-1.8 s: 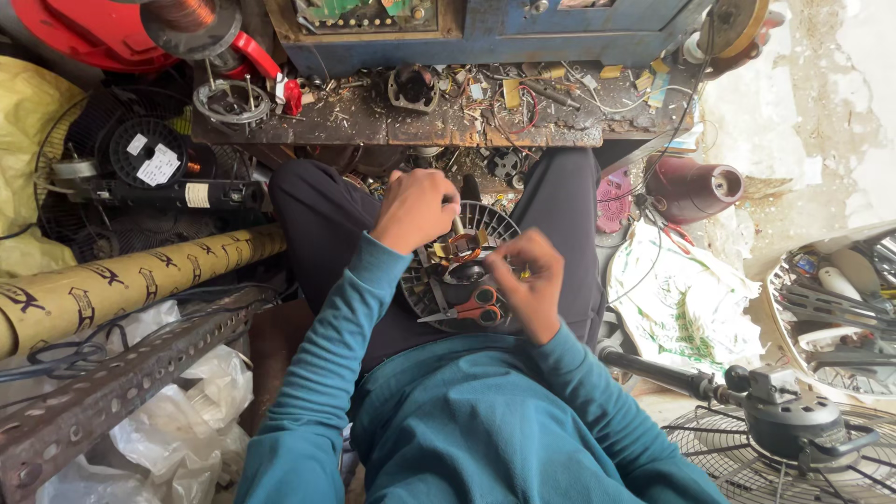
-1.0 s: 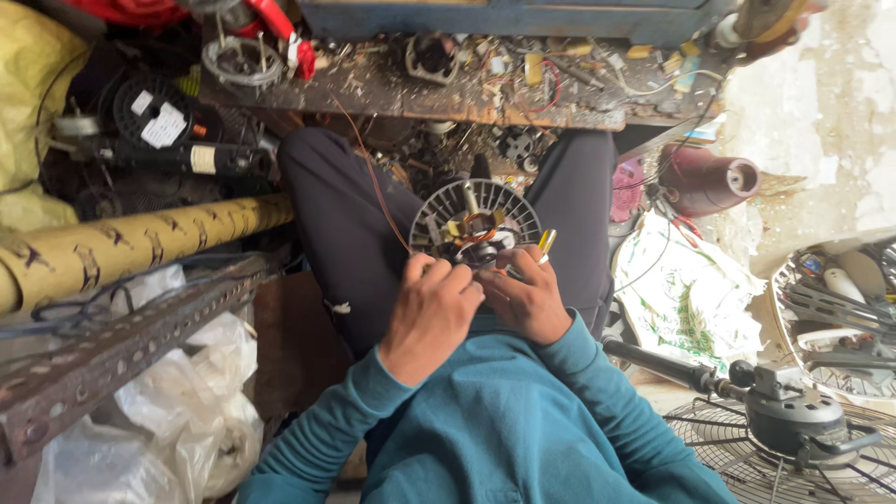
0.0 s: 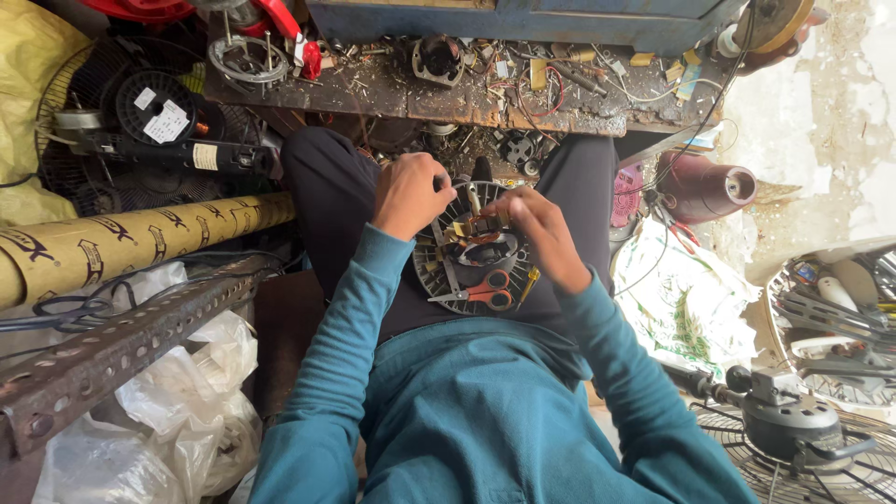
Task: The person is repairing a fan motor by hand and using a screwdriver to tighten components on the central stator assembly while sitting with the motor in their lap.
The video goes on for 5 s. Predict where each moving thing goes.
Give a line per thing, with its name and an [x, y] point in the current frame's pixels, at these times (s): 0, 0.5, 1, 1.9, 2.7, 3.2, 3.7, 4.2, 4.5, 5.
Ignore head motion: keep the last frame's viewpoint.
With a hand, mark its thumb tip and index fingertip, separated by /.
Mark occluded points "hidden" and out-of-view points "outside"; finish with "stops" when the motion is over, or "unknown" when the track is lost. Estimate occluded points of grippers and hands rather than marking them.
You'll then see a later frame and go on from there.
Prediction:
thin copper winding wire: [364, 136] [370, 179] [367, 189] [390, 129] [379, 184] [401, 116] [344, 144] [366, 174] [387, 134] [383, 136]
left hand: [454, 191]/[445, 191] [486, 278]/[478, 261] [476, 286]/[472, 275] [480, 190]/[473, 185] [489, 294]/[486, 282] [504, 193]/[493, 194] [446, 196]/[439, 204] [475, 292]/[476, 282] [510, 206]/[500, 205] [456, 190]/[444, 191]
right hand: [515, 204]/[496, 207] [513, 195]/[486, 204] [477, 277]/[482, 268] [527, 211]/[517, 201] [490, 273]/[483, 253] [500, 244]/[504, 243] [515, 185]/[500, 203] [481, 274]/[480, 255] [492, 248]/[495, 248] [512, 193]/[489, 207]

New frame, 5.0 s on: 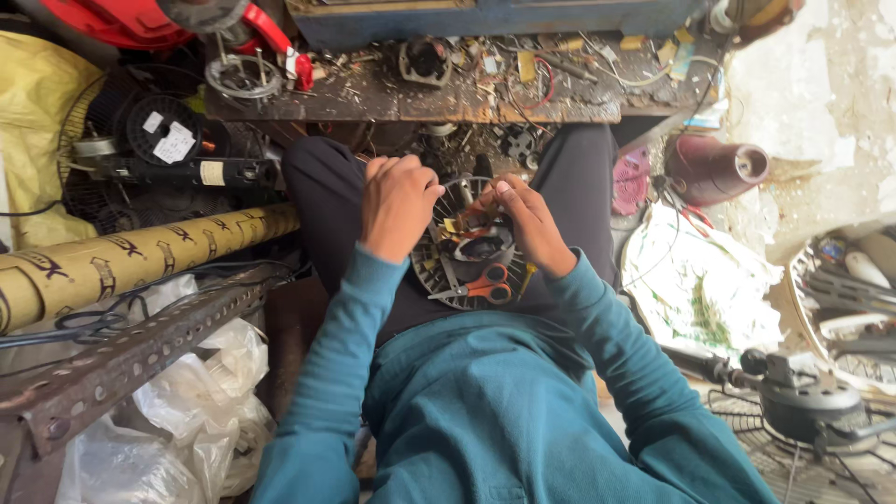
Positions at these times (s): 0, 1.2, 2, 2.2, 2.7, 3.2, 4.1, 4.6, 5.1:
thin copper winding wire: [370, 137] [365, 128] [378, 185] [380, 190] [370, 129] [348, 163] [372, 123] [350, 172] [374, 177]
left hand: [447, 187]/[434, 189] [464, 187]/[453, 188] [471, 304]/[467, 302] [470, 300]/[467, 298] [478, 187]/[472, 186] [440, 218]/[426, 233] [478, 191]/[470, 184] [456, 235]/[444, 248] [480, 296]/[470, 297]
right hand: [503, 187]/[481, 202] [508, 197]/[490, 199] [476, 283]/[475, 266] [484, 287]/[470, 268] [492, 239]/[502, 231] [500, 187]/[483, 206] [500, 238]/[507, 233] [505, 179]/[483, 206] [483, 286]/[478, 273]

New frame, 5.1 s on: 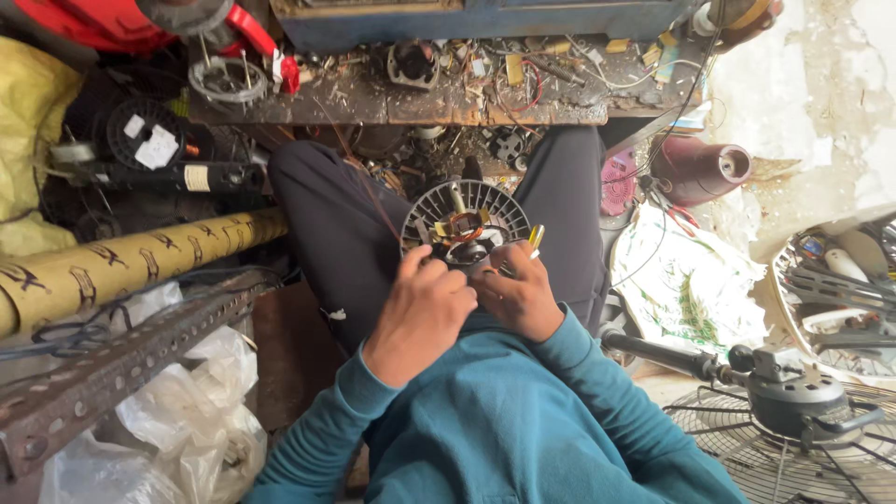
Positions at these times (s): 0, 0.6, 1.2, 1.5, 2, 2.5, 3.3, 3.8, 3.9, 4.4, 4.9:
thin copper winding wire: [364, 182] [352, 134] [356, 201] [366, 181] [358, 146] [358, 216] [354, 199] [358, 200] [347, 192] [341, 182] [349, 196]
left hand: [475, 301]/[466, 302] [450, 198]/[441, 194] [463, 289]/[468, 281] [478, 272]/[473, 269] [451, 198]/[440, 198] [475, 289]/[469, 272] [466, 274]/[461, 268] [465, 278]/[463, 265] [460, 278]/[460, 264] [446, 275]/[450, 261] [447, 282]/[446, 279]
right hand: [478, 290]/[473, 277] [496, 215]/[495, 208] [487, 263]/[479, 233] [487, 271]/[486, 257] [500, 209]/[491, 211] [496, 198]/[475, 204] [475, 184]/[464, 203] [462, 219]/[460, 224] [459, 216]/[461, 222] [456, 217]/[450, 217] [446, 223]/[445, 222]

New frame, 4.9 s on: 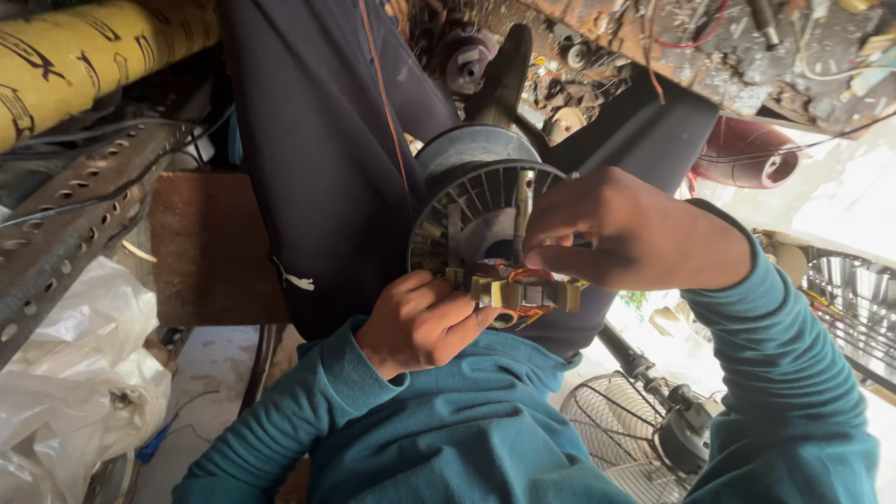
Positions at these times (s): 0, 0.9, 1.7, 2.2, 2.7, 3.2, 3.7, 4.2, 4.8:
thin copper winding wire: [386, 105] [393, 120] [404, 181] [396, 232] [432, 160] [415, 246] [435, 258] [443, 243] [464, 250]
left hand: [489, 309]/[489, 302] [491, 316]/[462, 323] [495, 348]/[498, 351] [563, 312]/[557, 300] [550, 266]/[533, 256] [532, 318]/[515, 312] [524, 384]/[534, 357] [523, 365]/[532, 362] [529, 382]/[539, 374]
right hand: [542, 270]/[538, 261] [551, 302]/[544, 281] [505, 324]/[521, 310] [517, 316]/[522, 322] [624, 359]/[571, 327] [609, 283]/[552, 273] [601, 266]/[561, 264] [588, 328]/[579, 308] [602, 321]/[588, 311]

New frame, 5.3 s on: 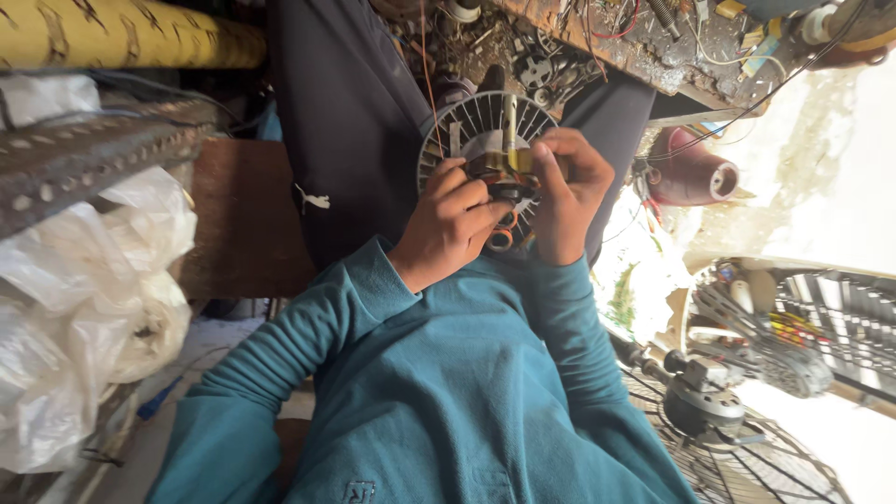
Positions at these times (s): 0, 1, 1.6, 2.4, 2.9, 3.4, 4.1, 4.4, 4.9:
thin copper winding wire: [430, 91] outside outside [407, 79] [448, 49] outside [443, 91] [463, 35] outside
left hand: [503, 219]/[510, 208] [569, 122]/[556, 117] [547, 125]/[540, 115] [501, 215]/[503, 206] [514, 217]/[513, 212] [529, 127]/[518, 120] [509, 236]/[508, 222] [519, 225]/[513, 226] [510, 134]/[496, 124]
right hand: [539, 149]/[539, 150] [527, 198]/[523, 199] [546, 187]/[543, 187] [529, 207]/[542, 200] [504, 213]/[517, 198] [518, 191]/[519, 198] [569, 141]/[569, 121] [513, 227]/[527, 214] [524, 189]/[525, 196]

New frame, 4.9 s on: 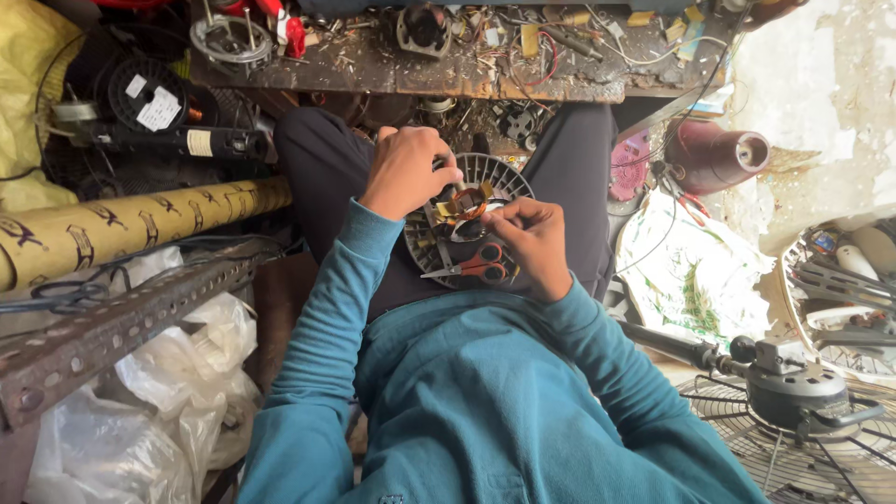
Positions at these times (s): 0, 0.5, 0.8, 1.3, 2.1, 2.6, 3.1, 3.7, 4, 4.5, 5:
thin copper winding wire: [367, 105] [332, 120] [299, 130] [344, 113] [363, 175] [367, 174] [394, 105] [335, 138] [353, 176] stops
left hand: [461, 179]/[448, 176] [433, 173]/[422, 178] [403, 170]/[394, 179] [431, 153]/[420, 161] [469, 275]/[469, 265] [462, 256]/[457, 257] [495, 177]/[486, 174] [436, 180]/[423, 184] [471, 256]/[467, 255] [475, 260]/[467, 261] [471, 259]/[459, 263]
right hand: [488, 218]/[492, 223] [503, 170]/[476, 194] [501, 163]/[472, 176] [505, 177]/[470, 195] [475, 229]/[477, 227] [478, 258]/[478, 243] [491, 220]/[496, 229] [493, 168]/[469, 200] [485, 169]/[467, 199] [494, 178]/[469, 196] [494, 173]/[468, 191]

